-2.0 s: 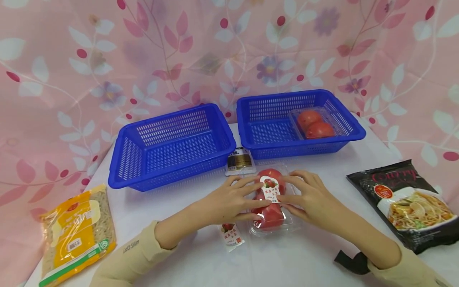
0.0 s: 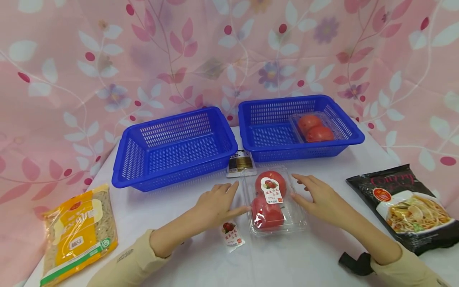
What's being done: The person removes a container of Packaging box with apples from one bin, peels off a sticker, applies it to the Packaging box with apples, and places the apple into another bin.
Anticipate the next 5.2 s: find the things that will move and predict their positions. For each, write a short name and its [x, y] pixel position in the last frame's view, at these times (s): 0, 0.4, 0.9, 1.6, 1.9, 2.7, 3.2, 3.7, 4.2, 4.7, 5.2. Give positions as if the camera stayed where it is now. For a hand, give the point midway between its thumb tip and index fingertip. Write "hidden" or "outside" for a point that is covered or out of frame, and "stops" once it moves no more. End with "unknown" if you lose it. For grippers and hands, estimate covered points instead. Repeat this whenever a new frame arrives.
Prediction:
clear plastic box of red fruit: [272, 202] [272, 202] [271, 202] [268, 204] [267, 205] [258, 200] [244, 190] [225, 179] [216, 170] [202, 162] [187, 153]
left hand: [243, 195] [246, 195] [245, 196] [253, 199] [257, 204] [251, 199] [238, 188] [219, 177] [208, 167] [194, 157] [180, 147]
right hand: [291, 186] [288, 189] [285, 191] [279, 197] [277, 199] [266, 199] [255, 189] [238, 176] [227, 165] [212, 155] [194, 145]

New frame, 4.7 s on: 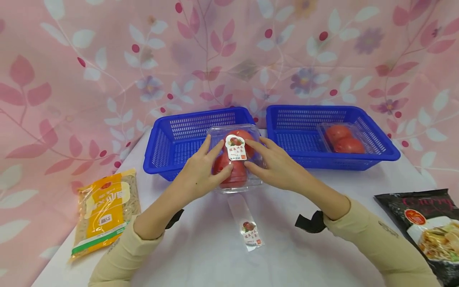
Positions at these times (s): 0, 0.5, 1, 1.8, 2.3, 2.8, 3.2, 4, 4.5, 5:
clear plastic box of red fruit: [235, 159] [220, 149] [208, 142] [194, 135] [190, 141] [188, 146] [188, 150] stops
left hand: [226, 153] [213, 142] [198, 132] [183, 124] [181, 133] [178, 139] [178, 143] [176, 145] [175, 144] [178, 141]
right hand: [243, 152] [227, 141] [211, 131] [197, 123] [195, 134] [193, 140] [192, 147] [191, 148] [192, 147] [194, 142]

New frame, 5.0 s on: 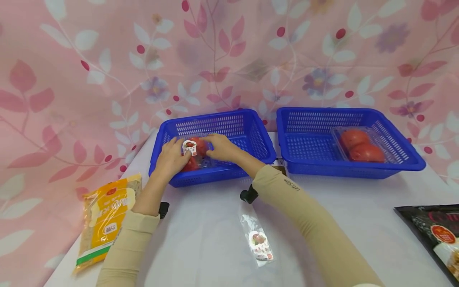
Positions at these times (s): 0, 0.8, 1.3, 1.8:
left hand: [184, 145] [224, 134] [247, 131] [271, 128]
right hand: [201, 146] [239, 134] [264, 130] [297, 130]

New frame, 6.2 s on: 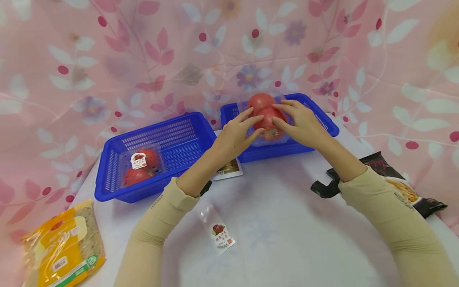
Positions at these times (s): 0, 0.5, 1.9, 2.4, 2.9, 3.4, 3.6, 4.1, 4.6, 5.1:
clear plastic box of red fruit: [267, 117] [262, 131] [251, 194] [250, 197] [250, 196] [250, 199] stops
fruit label sticker: [222, 235] [222, 235] [222, 235] [222, 235] [222, 235] [222, 235] [222, 235] [222, 235] [217, 239] [222, 253]
white sticker backing strip: [216, 227] [216, 227] [216, 227] [216, 227] [216, 227] [216, 227] [216, 227] [216, 227] [219, 231] [223, 243]
left hand: [262, 124] [257, 143] [245, 220] [241, 225] [243, 225] [230, 223] [216, 218] [210, 220] stops
right hand: [272, 114] [271, 131] [262, 203] [259, 207] [261, 202] [262, 198] [259, 198] [233, 208] [227, 221] [227, 221]

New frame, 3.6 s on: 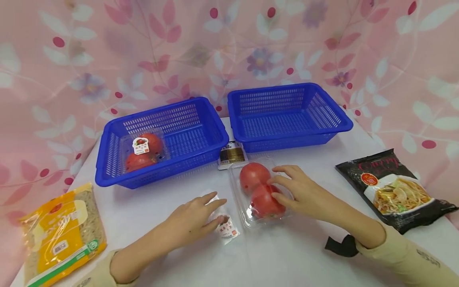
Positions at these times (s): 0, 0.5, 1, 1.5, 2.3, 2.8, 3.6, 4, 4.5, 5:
fruit label sticker: [227, 227] [227, 227] [228, 235] [235, 251] [224, 202] [223, 198] [243, 199] [245, 221] [240, 212] [241, 217]
white sticker backing strip: [222, 219] [222, 219] [228, 224] [233, 237] [225, 186] [224, 178] [240, 191] [240, 200] [235, 188] [234, 188]
left hand: [224, 211] [216, 212] [219, 212] [217, 214] [218, 176] [218, 164] [235, 186] [234, 188] [233, 185] [231, 182]
right hand: [270, 192] [242, 202] [236, 215] [236, 215] [237, 195] [237, 193] [243, 194] [244, 201] [242, 205] [244, 207]

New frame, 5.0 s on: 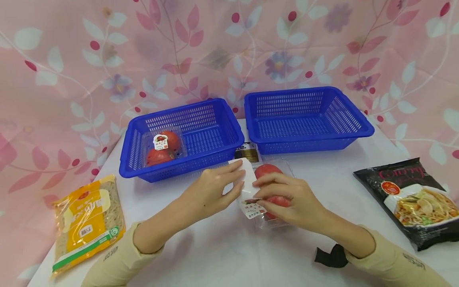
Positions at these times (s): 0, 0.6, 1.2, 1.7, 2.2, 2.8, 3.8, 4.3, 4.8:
fruit label sticker: [253, 209] [249, 213] [255, 208] [260, 201] [265, 193] [275, 188] stops
white sticker backing strip: [247, 185] [244, 187] [235, 188] [232, 206] [227, 216] [232, 226] stops
left hand: [244, 180] [237, 178] [233, 186] [226, 194] [219, 209] [233, 205] [267, 199] [269, 196] [269, 196]
right hand: [256, 205] [257, 209] [261, 202] [267, 196] [274, 188] [281, 182] [282, 179] [280, 178] [277, 179]

